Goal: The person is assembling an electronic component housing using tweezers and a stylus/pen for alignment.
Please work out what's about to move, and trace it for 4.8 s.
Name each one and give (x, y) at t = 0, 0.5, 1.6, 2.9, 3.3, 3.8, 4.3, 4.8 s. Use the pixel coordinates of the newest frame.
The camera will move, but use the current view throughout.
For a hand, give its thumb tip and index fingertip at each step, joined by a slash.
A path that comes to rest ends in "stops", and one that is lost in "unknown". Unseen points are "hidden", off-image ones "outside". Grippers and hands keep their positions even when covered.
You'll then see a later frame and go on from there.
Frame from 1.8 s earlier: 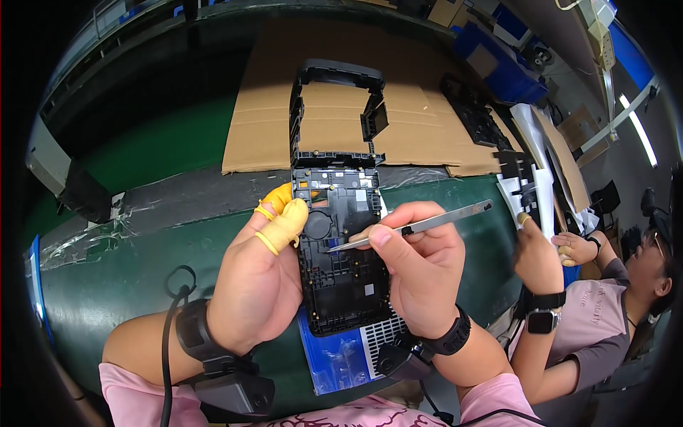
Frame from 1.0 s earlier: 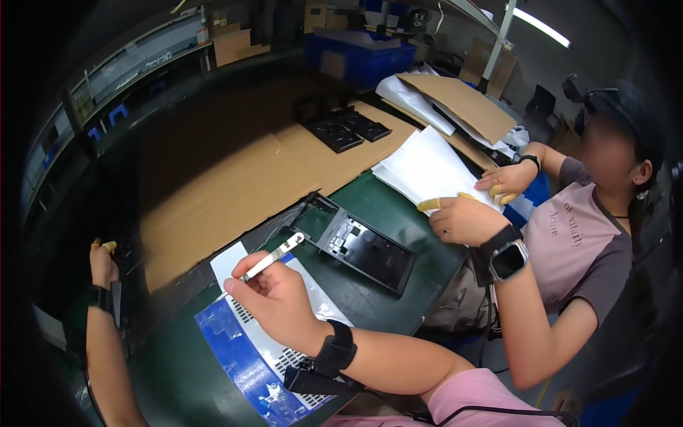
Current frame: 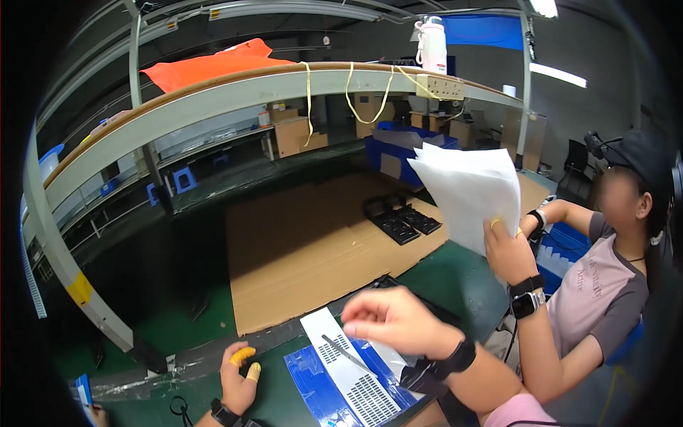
black housing with glossy panel: (432, 309) (432, 309) (432, 309) (432, 309) (432, 309) (432, 309) (410, 319) (417, 314)
left hand: (255, 366)/(250, 349) (242, 357)/(237, 340) (303, 107)/(331, 81) (317, 358)/(316, 333) (320, 361)/(321, 339) (322, 363)/(324, 343) (348, 361)/(355, 349) (391, 320)/(392, 308)
right hand: (351, 323)/(350, 315) (316, 128)/(317, 133) (370, 144)/(368, 155) (411, 291)/(410, 289) (409, 295)/(409, 292) (409, 292)/(416, 290) (407, 296)/(399, 292) (406, 295)/(401, 293)

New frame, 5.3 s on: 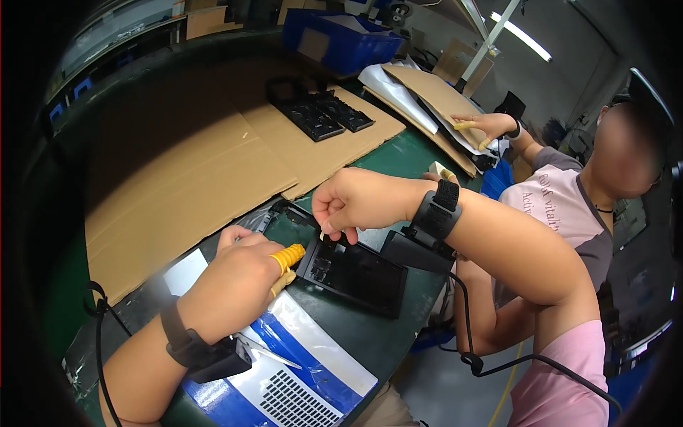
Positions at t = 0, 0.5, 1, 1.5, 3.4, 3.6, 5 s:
left hand: (287, 282)/(290, 263) (289, 277)/(295, 255) (278, 272)/(289, 261) (280, 264)/(289, 236) outside unknown
right hand: (329, 227)/(335, 230) (328, 223)/(335, 226) (320, 230)/(331, 224) (341, 201)/(362, 204) (369, 369)/(363, 359) (368, 309)/(363, 308) (367, 322)/(364, 319)

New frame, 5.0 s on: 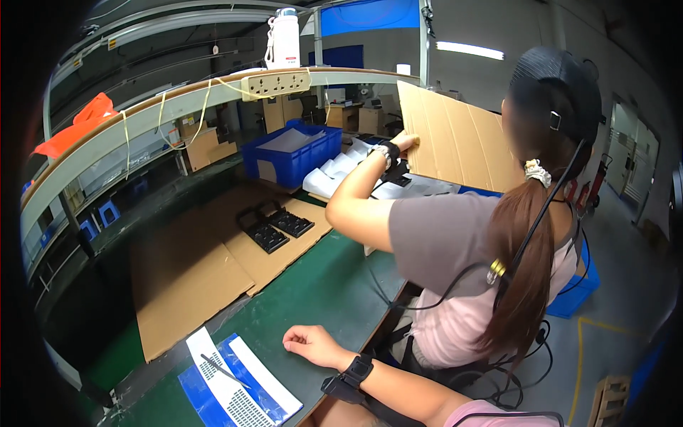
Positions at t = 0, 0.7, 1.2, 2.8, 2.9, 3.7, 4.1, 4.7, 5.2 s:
metal tweezers: (224, 371) (224, 371) (224, 371) (266, 238) (280, 233) (278, 243) (233, 347) (260, 359) (264, 357)
black plastic housing frame: (263, 230) (263, 230) (263, 230) (263, 230) (263, 230) (159, 361) (140, 389) (175, 397) (181, 396)
right hand: (287, 345)/(287, 344) (292, 342)/(292, 342) (289, 340)/(291, 339) (274, 263)/(275, 270) (285, 248)/(284, 255) (271, 261)/(275, 259) (221, 372)/(216, 370) (245, 369)/(239, 362) (251, 372)/(255, 365)

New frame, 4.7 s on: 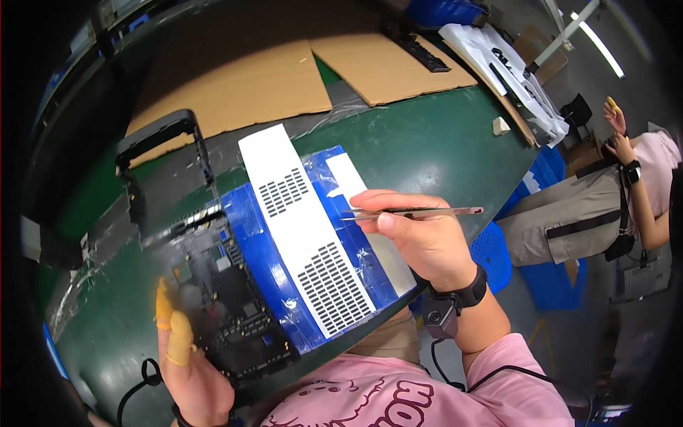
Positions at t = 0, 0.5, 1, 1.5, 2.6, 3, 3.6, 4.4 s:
metal tweezers: (414, 213) (393, 207) (391, 211) (360, 259) (278, 315) (277, 314) (289, 316) (339, 174)
black plastic housing frame: (208, 272) (223, 269) (230, 270) (239, 265) (242, 265) (240, 264) (246, 260) (217, 265)
left hand: (167, 313)/(176, 277) (196, 306)/(201, 264) (199, 301)/(200, 265) (209, 306)/(202, 263) (203, 314)/(201, 267) (202, 313)/(201, 267) (252, 343)/(198, 267) (199, 310)/(184, 256)
right hand: (379, 223)/(365, 207) (360, 225)/(369, 214) (358, 229)/(371, 220) (343, 283)/(343, 259) (275, 331)/(273, 312) (275, 326)/(273, 311) (278, 332)/(275, 317) (308, 193)/(313, 184)

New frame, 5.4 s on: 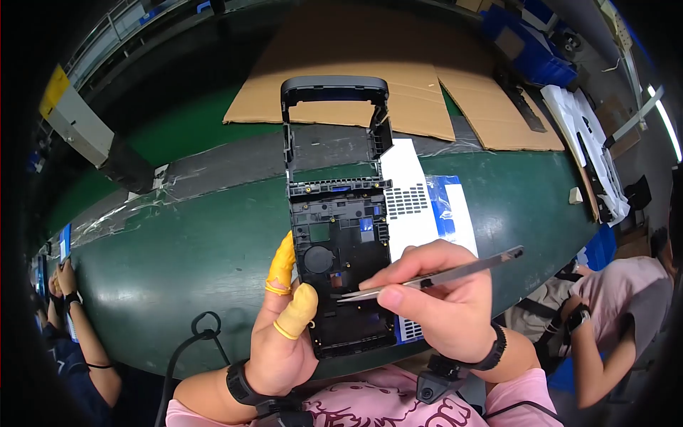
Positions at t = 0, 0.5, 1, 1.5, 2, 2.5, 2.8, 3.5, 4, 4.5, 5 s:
metal tweezers: (435, 279) (417, 268) (416, 262) (422, 263) (429, 259) (489, 161) (483, 162) (490, 168) (496, 161) (496, 163) (506, 162)
black plastic housing frame: (341, 235) (333, 236) (335, 230) (346, 242) (351, 238) (268, 88) (260, 81) (242, 66) hidden hidden hidden
large cardboard sheet: (347, 62) (347, 62) (347, 62) (347, 62) (347, 62) (347, 62) (347, 62) (347, 62) (375, 71) (395, 62) (443, 68)
left hand: (306, 280)/(307, 232) (304, 285)/(297, 230) (308, 280)/(302, 226) (352, 273)/(337, 232) (351, 269)/(342, 224) (257, 67)/(255, 74) (283, 139)/(290, 127) (274, 168)/(275, 149) (270, 117)/(253, 101) (261, 84)/(272, 82) (376, 87)/(376, 87)
right hand: (384, 299)/(388, 279) (368, 281)/(372, 261) (366, 274)/(370, 257) (390, 261)/(391, 259) (394, 262)/(405, 253) (482, 153)/(480, 155) (473, 156)/(473, 156) (471, 160)/(474, 164) (478, 152)/(480, 148) (488, 153)/(487, 148) (490, 153)/(490, 150)

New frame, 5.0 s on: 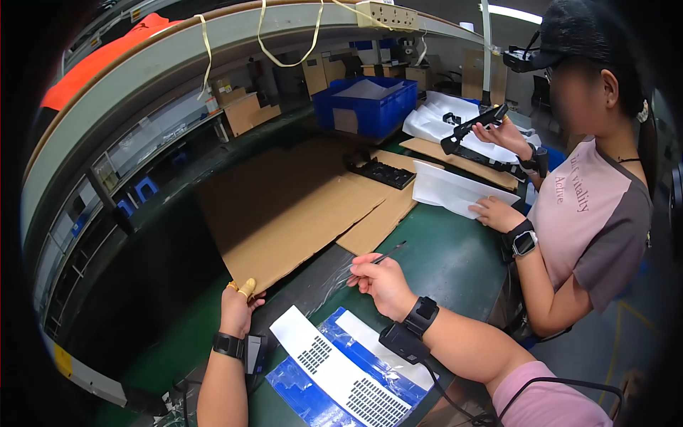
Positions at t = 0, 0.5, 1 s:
metal tweezers: (378, 259) (377, 266) (365, 271)
large cardboard sheet: (290, 213) (233, 206) (255, 217)
left hand: (249, 279)/(252, 275) (165, 273)/(165, 264) (225, 288)/(231, 283)
right hand: (358, 267)/(358, 262) (357, 272)/(357, 270) (351, 278)/(350, 275)

